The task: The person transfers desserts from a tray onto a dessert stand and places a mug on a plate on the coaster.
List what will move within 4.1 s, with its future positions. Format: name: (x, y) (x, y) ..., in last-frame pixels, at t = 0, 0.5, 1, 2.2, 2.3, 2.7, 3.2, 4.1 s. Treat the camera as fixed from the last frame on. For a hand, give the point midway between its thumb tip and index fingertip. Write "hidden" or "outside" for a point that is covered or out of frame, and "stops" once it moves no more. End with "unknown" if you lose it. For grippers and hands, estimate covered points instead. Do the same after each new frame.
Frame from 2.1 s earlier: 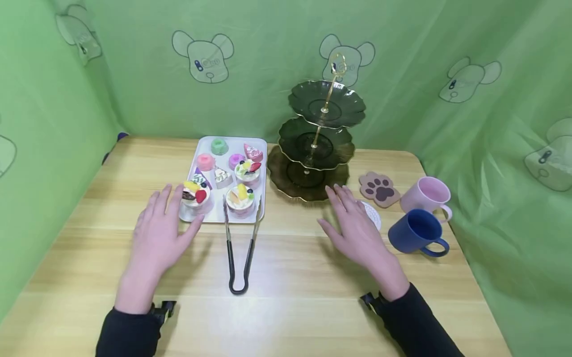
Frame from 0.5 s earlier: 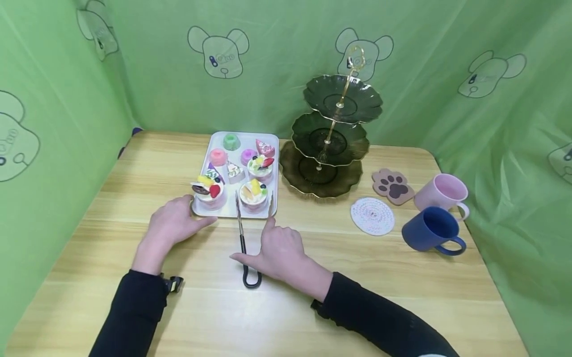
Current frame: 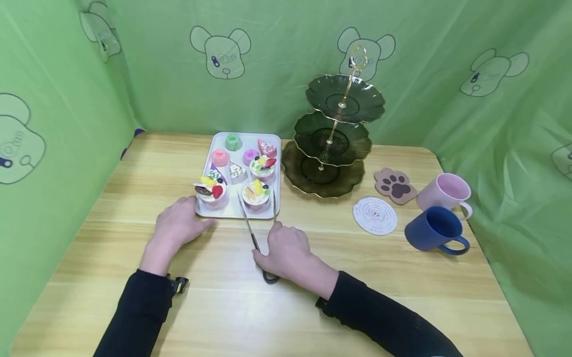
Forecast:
metal tongs with black handles: (265, 238) (279, 226) (280, 223) (292, 215) (296, 214) (327, 210) (357, 205) (358, 188)
cupcake with yellow and orange fruit: (256, 195) (256, 195) (256, 195) (262, 195) (266, 192) (301, 185) (332, 180) (339, 170)
right hand: (269, 242) (295, 240) (291, 231) (297, 216) (302, 215) (332, 213) (361, 213) (366, 196)

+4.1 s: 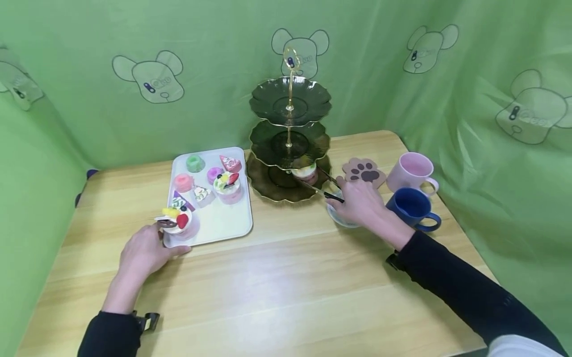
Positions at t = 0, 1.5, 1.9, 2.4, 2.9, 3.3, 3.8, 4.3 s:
metal tongs with black handles: (324, 186) (329, 178) (329, 196) (287, 203) (260, 202) (253, 199) stops
right hand: (335, 193) (340, 193) (334, 203) (294, 203) (267, 202) (261, 201) stops

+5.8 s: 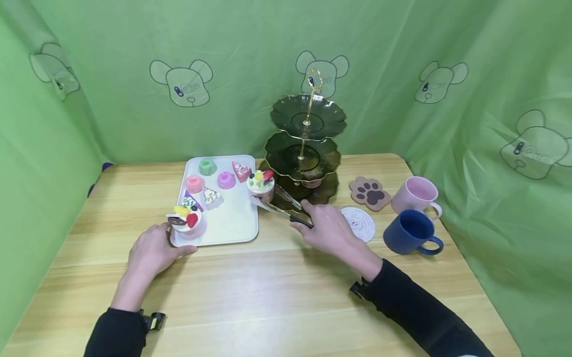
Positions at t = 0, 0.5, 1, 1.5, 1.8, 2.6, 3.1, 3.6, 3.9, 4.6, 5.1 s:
metal tongs with black handles: (291, 209) (298, 209) (302, 206) (306, 204) (304, 200) (307, 200) (316, 214) (282, 227) (256, 230) (221, 231) (219, 231)
cupcake with strawberry and green fruit: (261, 183) (270, 184) (275, 183) (280, 181) stops
right hand: (298, 212) (305, 212) (309, 206) (312, 204) (311, 201) (314, 200) (322, 219) (288, 230) (262, 234) (230, 235) (229, 237)

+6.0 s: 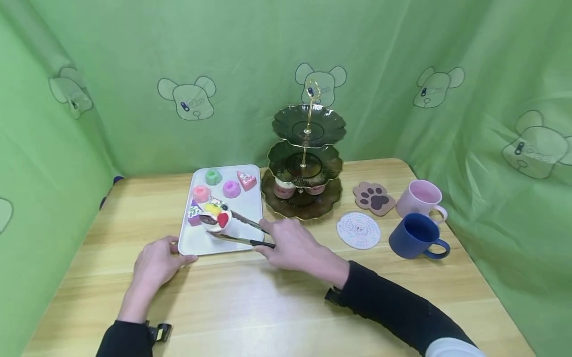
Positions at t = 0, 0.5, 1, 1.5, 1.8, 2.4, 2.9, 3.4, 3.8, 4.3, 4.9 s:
metal tongs with black handles: (252, 233) (303, 226) (325, 219) (332, 216) (332, 212) (331, 210) (330, 209) (341, 215) (328, 224) (286, 213) (263, 196)
cupcake with strawberry and chocolate: (216, 217) (269, 205) (294, 201) (305, 199) stops
right hand: (261, 239) (307, 226) (330, 222) (337, 219) (338, 215) (337, 211) (336, 210) (349, 226) (335, 231) (293, 218) (274, 203)

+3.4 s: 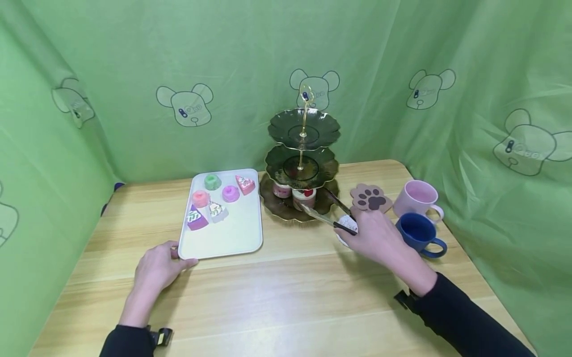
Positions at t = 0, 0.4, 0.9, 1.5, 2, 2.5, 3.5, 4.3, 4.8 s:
metal tongs with black handles: (338, 215) (325, 225) (284, 214) (261, 198) (260, 195) (261, 196) (289, 195) (345, 183) (341, 172)
pink cake slice: (245, 184) (245, 184) (245, 184) (245, 184) (244, 184) (244, 185) (256, 175) (316, 165) (316, 158)
right hand: (346, 226) (332, 232) (290, 219) (272, 205) (268, 198) (266, 199) (295, 199) (352, 191) (348, 180)

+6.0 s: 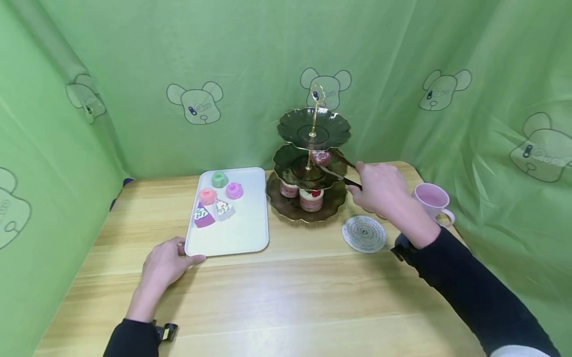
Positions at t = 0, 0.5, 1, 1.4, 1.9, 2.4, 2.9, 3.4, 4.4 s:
metal tongs with black handles: (347, 173) (347, 190) (301, 211) (270, 220) (252, 219) (246, 219) (245, 219) (256, 219) (318, 185)
white cake slice: (224, 208) (224, 208) (224, 208) (224, 208) (224, 208) (224, 208) (223, 208) (231, 206) (293, 161)
right hand: (353, 176) (354, 195) (306, 212) (277, 223) (260, 225) (253, 224) (252, 225) (263, 226) (322, 186)

